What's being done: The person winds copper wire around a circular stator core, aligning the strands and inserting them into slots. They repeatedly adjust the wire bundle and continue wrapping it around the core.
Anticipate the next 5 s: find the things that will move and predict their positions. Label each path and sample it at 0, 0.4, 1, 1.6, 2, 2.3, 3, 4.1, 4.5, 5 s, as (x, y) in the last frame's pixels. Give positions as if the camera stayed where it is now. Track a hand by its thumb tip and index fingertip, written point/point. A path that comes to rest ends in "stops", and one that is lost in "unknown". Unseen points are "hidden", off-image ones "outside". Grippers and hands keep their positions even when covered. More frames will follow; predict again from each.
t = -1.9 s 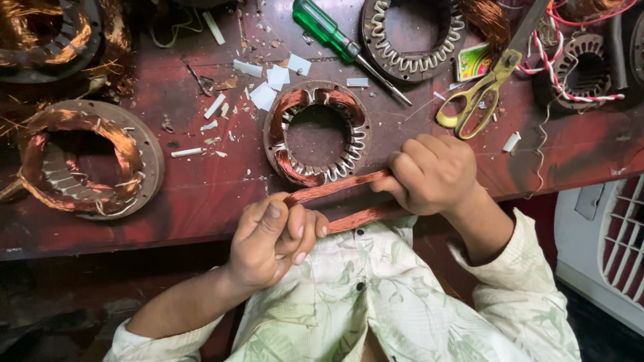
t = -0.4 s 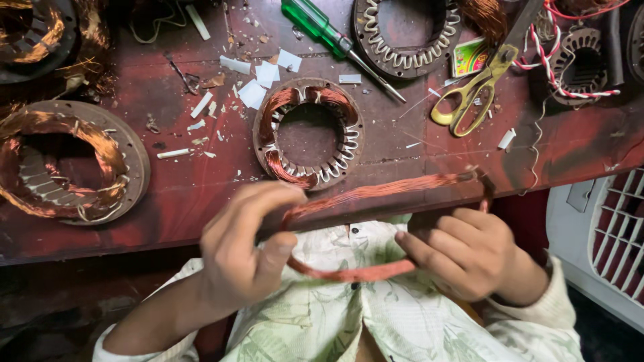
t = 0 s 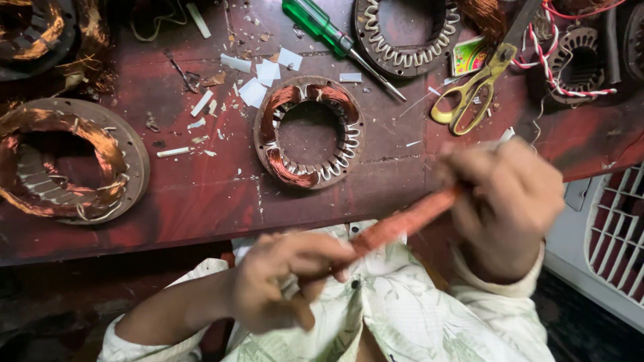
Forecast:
long loop of copper wire: (397, 226) (339, 151) (330, 140) (339, 143) (337, 137) (336, 136) (341, 135) (338, 133) (334, 114) (336, 117)
left hand: (304, 325)/(344, 243) (208, 229)/(209, 168) (195, 178)/(201, 148) (223, 177)/(231, 149) (227, 166)/(243, 145) (234, 173)/(246, 148) (253, 168)/(267, 149) (229, 164)/(250, 157) (218, 165)/(238, 159) (220, 160)/(241, 153)
right hand: (445, 165)/(454, 153) (455, 125)/(453, 111) (592, 144)/(582, 141) (434, 133)/(442, 116) (385, 263)/(386, 222) (516, 321)/(490, 314) (322, 196)/(344, 166) (245, 303)/(227, 283) (218, 291)/(206, 281) (227, 311)/(207, 310)

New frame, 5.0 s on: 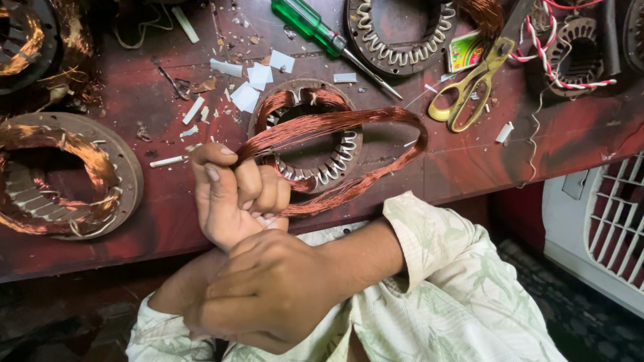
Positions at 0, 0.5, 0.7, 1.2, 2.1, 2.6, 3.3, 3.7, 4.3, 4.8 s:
long loop of copper wire: (327, 123) (329, 135) (320, 141) (252, 72) (255, 51) (269, 65) (265, 62) (275, 31) outside (274, 28)
left hand: (208, 172)/(229, 165) (222, 169)/(246, 163) (214, 167)/(238, 164) (65, 117)/(90, 113) (72, 138)/(81, 117) (94, 145)/(110, 128) (86, 145)/(101, 138) (82, 165)/(117, 137) (198, 168)/(169, 146) (270, 219)/(248, 208)
right hand: (222, 327)/(201, 328) (288, 323)/(269, 275) (353, 188)/(355, 178) (407, 85)/(384, 75) (426, 88)/(400, 67) (396, 143)/(398, 107) (458, 128)/(393, 54) (432, 73)/(428, 14) (457, 48)/outside (409, 130)/(437, 108)

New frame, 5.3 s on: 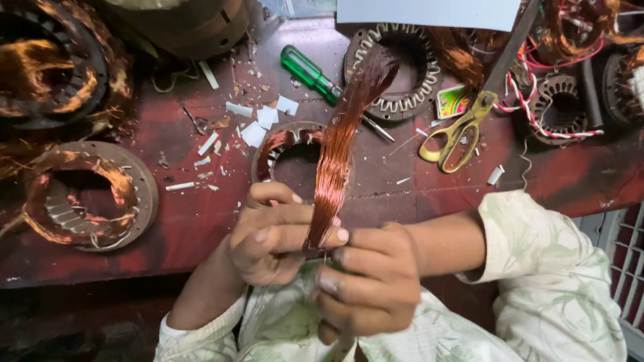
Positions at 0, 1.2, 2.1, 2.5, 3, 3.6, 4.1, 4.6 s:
long loop of copper wire: (339, 146) (350, 150) (298, 119) (276, 99) (253, 92) (262, 164) (232, 175) (230, 209)
left hand: (326, 243)/(285, 232) (326, 248)/(320, 240) (294, 226)/(288, 224) (225, 231)/(239, 223) (186, 243)/(193, 234) (328, 205)/(330, 141) (336, 153)/(328, 120) (338, 153)/(327, 131)
right hand: (322, 326)/(319, 289) (362, 322)/(355, 292) (406, 170)/(411, 172) (402, 73)/(410, 59) (391, 102)/(380, 95) (388, 138)/(378, 113) (405, 103)/(385, 89) (385, 116)/(386, 117)

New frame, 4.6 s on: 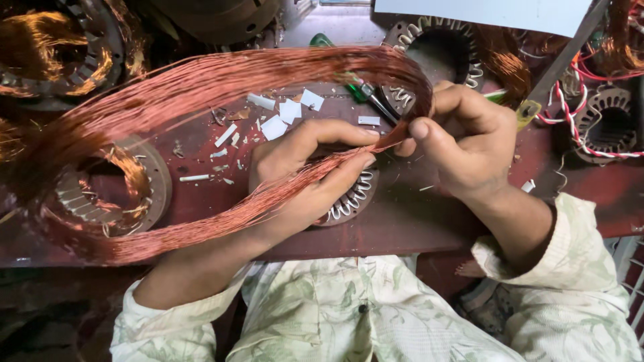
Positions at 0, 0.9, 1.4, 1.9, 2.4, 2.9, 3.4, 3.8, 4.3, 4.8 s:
long loop of copper wire: (247, 209) (225, 136) (273, 162) (319, 129) (350, 153) (345, 135) (359, 138) (360, 125) (353, 122) (362, 130)
left hand: (364, 160)/(356, 137) (359, 168)/(356, 127) (348, 156)/(341, 121) (212, 124)/(179, 39) (202, 136)/(218, 42) (186, 116)/(229, 64) (214, 134)/(262, 92) (211, 128)/(252, 88) (192, 140)/(233, 102) (199, 144)/(228, 138)
right hand: (418, 125)/(418, 125) (384, 167)/(384, 135) (390, 159)/(391, 150) (447, 95)/(445, 90) (485, 70)/(465, 79) (412, 155)/(446, 133) (259, 295)/(265, 273) (263, 329)/(239, 303) (261, 343)/(238, 319) (256, 340)/(234, 316)

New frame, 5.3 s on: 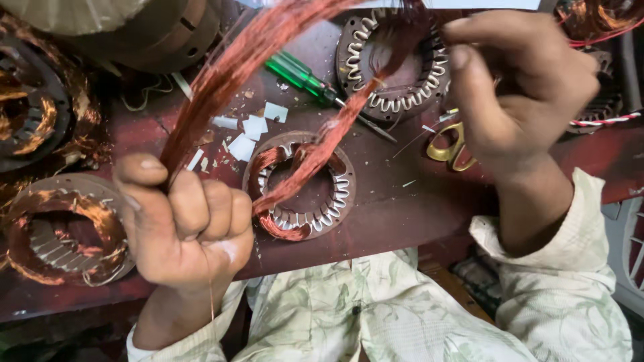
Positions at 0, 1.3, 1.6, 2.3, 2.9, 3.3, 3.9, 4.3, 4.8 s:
left hand: (128, 200)/(162, 182) (157, 248)/(198, 228) (154, 248)/(199, 230) (145, 231)/(189, 214) (150, 223)/(188, 204) (145, 225)/(184, 207) (157, 229)/(196, 214) (153, 224)/(194, 209) (110, 220)/(149, 200)
right hand: (452, 47)/(453, 39) (385, 90)/(369, 73) (388, 83)/(387, 81) (432, 62)/(431, 64) (247, 314)/(213, 314) (267, 343)/(259, 312) (309, 360)/(289, 329) (305, 361)/(285, 331) (312, 200)/(286, 190)

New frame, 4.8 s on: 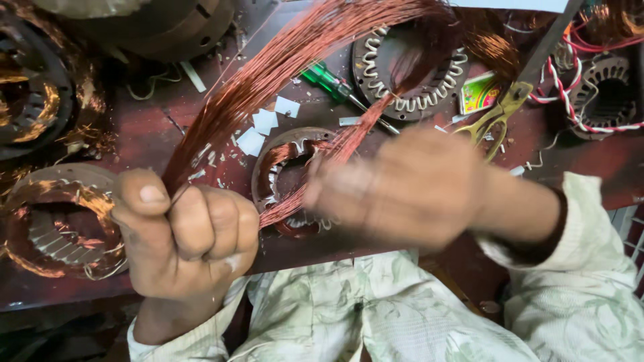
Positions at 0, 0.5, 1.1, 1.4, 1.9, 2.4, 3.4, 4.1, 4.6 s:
long loop of copper wire: (342, 146) (322, 179) (315, 177) (283, 174) (230, 204) (223, 179) (241, 159) (242, 148) (238, 165)
left hand: (116, 213)/(158, 195) (69, 229)/(131, 105) (278, 207)/(283, 182) (257, 209)/(250, 169) (302, 195)/(297, 179) (325, 175)/(314, 147) (323, 204)/(316, 179) (242, 188)/(271, 130) (123, 180)/(129, 107)
right hand: (326, 203)/(302, 192) (381, 147)/(391, 123) (364, 138)/(369, 113) (377, 137)/(380, 119) (348, 165)/(351, 136) (350, 156)/(360, 140) (362, 184)/(371, 162) (348, 178)/(350, 165) (346, 157)/(344, 149)

